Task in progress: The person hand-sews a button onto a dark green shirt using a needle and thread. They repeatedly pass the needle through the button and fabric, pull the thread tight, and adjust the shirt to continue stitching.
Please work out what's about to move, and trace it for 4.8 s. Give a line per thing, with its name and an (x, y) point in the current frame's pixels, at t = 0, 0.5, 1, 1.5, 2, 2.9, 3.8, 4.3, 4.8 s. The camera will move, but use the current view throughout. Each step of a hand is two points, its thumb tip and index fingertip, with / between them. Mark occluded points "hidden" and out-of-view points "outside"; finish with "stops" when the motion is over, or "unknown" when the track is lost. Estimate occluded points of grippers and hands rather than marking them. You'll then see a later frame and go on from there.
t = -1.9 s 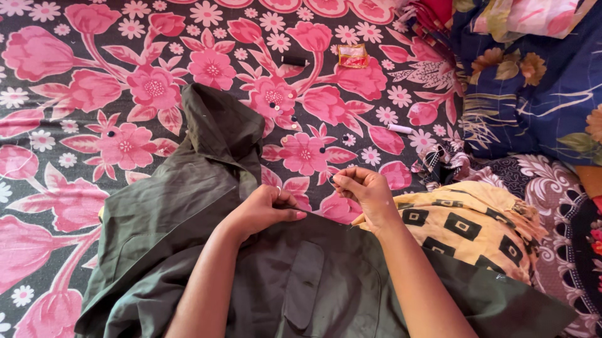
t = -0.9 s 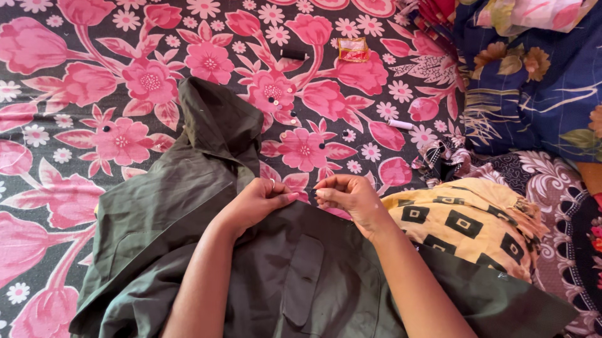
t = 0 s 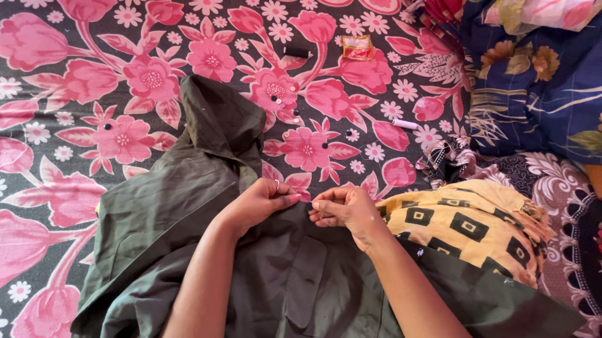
dark green shirt: (252, 245) (255, 244) (254, 244) (255, 246) (255, 245) (255, 247) (250, 248) (264, 254) (273, 271)
small dark blue button: hidden hidden hidden (304, 202) (305, 205) (311, 210) hidden hidden (318, 214)
left hand: (297, 200)/(300, 205) (297, 197)/(301, 203) (297, 197)/(301, 201) (297, 198)/(302, 200) (298, 203)/(303, 200) (304, 209)/(306, 211) (291, 222)/(283, 214) (246, 232)/(224, 211) (210, 228)/(174, 202)
right hand: (318, 202)/(315, 204) (316, 207)/(313, 204) (318, 203)/(318, 197) (313, 213)/(308, 204) (343, 189)/(341, 179) (319, 205)/(317, 204) (313, 209)/(316, 214) (313, 216)/(315, 219) (323, 215)/(324, 217)

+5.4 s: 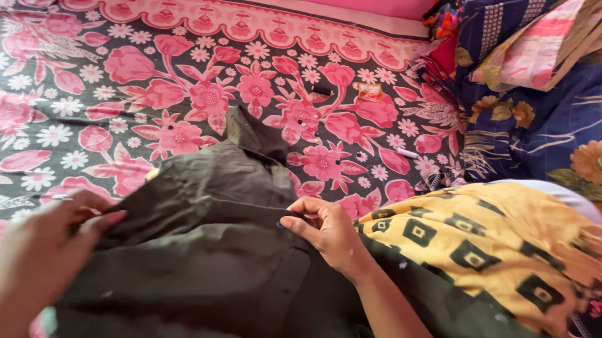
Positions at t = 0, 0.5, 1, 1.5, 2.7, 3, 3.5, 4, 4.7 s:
dark green shirt: (230, 253) (236, 260) (233, 231) (235, 225) (240, 232) (239, 229) (237, 226) (231, 219) (227, 221)
left hand: (112, 220)/(107, 211) (278, 256)/(284, 233) (251, 225)/(260, 204) (274, 220)/(283, 212) (277, 227)/(279, 221) (278, 228)/(282, 224) (279, 223)/(283, 221) (269, 211)/(278, 207) (269, 209)/(276, 206)
right hand: (284, 220)/(287, 220) (299, 230)/(304, 231) (299, 218)/(303, 220) (293, 211)/(297, 217) (317, 205)/(318, 202) (295, 179)/(296, 171) (290, 165)/(292, 166) (305, 200)/(303, 196) (285, 203)/(279, 192)

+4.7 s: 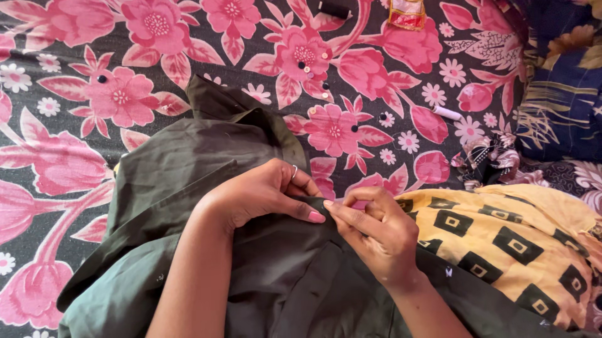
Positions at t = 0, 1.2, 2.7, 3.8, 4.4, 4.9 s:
dark green shirt: (256, 239) (255, 240) (260, 238) (257, 241) (272, 254) (287, 264)
small dark blue button: hidden hidden (322, 213) (327, 216) (345, 231) hidden
left hand: (315, 222)/(321, 213) (316, 224)/(320, 214) (319, 224)/(318, 215) (282, 232)/(279, 216) (317, 234)/(320, 227) (345, 258)/(341, 244)
right hand: (336, 211)/(331, 199) (332, 215)/(328, 204) (340, 204)/(334, 211) (338, 212)/(340, 215) (353, 230)/(354, 228) (355, 234)/(357, 233)

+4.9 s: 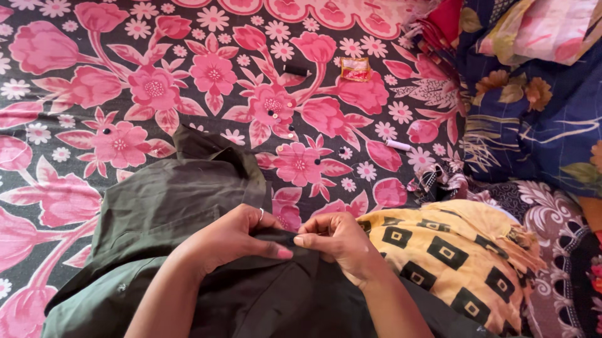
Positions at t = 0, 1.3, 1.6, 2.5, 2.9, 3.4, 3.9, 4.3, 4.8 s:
dark green shirt: (240, 265) (207, 251) (212, 248) (214, 236) (214, 234) (213, 236) (214, 238) (217, 243) (218, 244)
sewing needle with thread: hidden (283, 226) (283, 227) (281, 230) (278, 235) (277, 245) (278, 243) hidden hidden
left hand: (285, 258)/(287, 249) (270, 250)/(273, 239) (270, 247)/(272, 237) (256, 259)/(263, 242) (258, 250)/(259, 245) (268, 258)/(267, 250) (267, 253)/(267, 250) (266, 250)/(267, 247) (270, 241)/(263, 244)
right hand: (299, 241)/(303, 241) (296, 227)/(287, 223) (291, 239)/(284, 237) (305, 232)/(288, 222) (299, 237)/(282, 226) (301, 242)/(283, 236) (296, 247)/(281, 240) (283, 249)/(277, 246) (282, 242)/(278, 240)

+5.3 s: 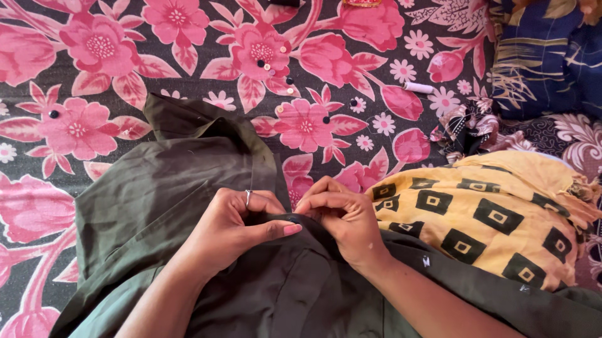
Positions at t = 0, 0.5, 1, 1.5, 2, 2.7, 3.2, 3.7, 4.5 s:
dark green shirt: (230, 242) (231, 241) (229, 238) (230, 233) (229, 235) (228, 239) (237, 244) (247, 257) (235, 252)
small dark blue button: hidden hidden hidden hidden hidden hidden (301, 227) (297, 220) (291, 209)
left hand: (292, 231)/(289, 230) (293, 232)/(295, 230) (293, 227)/(287, 229) (293, 230)/(291, 231) (295, 225)/(288, 228) (296, 241)/(292, 234) (285, 248)/(279, 228) (284, 221)/(281, 218) (289, 205)/(286, 208)
right hand: (313, 214)/(302, 212) (300, 221)/(296, 220) (300, 217)/(298, 216) (301, 221)/(298, 220) (306, 215)/(302, 213) (310, 229)/(306, 228) (311, 225)/(309, 221) (305, 213)/(304, 209) (301, 206)/(300, 204)

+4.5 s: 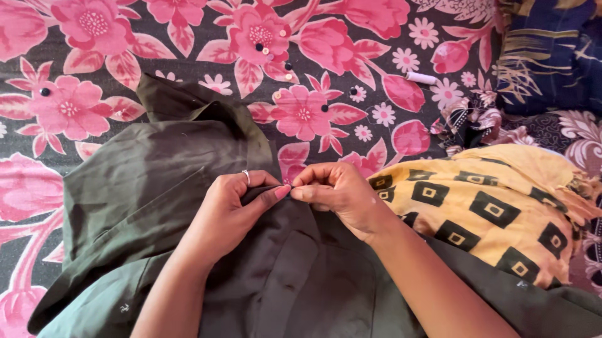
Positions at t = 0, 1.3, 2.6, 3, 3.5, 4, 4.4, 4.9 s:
dark green shirt: (230, 235) (214, 206) (207, 196) (206, 194) (204, 206) (220, 225) stops
sewing needle with thread: hidden hidden (298, 185) (320, 146) (289, 187) (291, 182) stops
right hand: (298, 193)/(297, 192) (314, 199)/(297, 189) (321, 187)/(305, 181) (350, 149)/(325, 141) (312, 185)/(293, 177) (313, 195)/(294, 185) (308, 194)/(293, 187) (304, 195)/(296, 190)

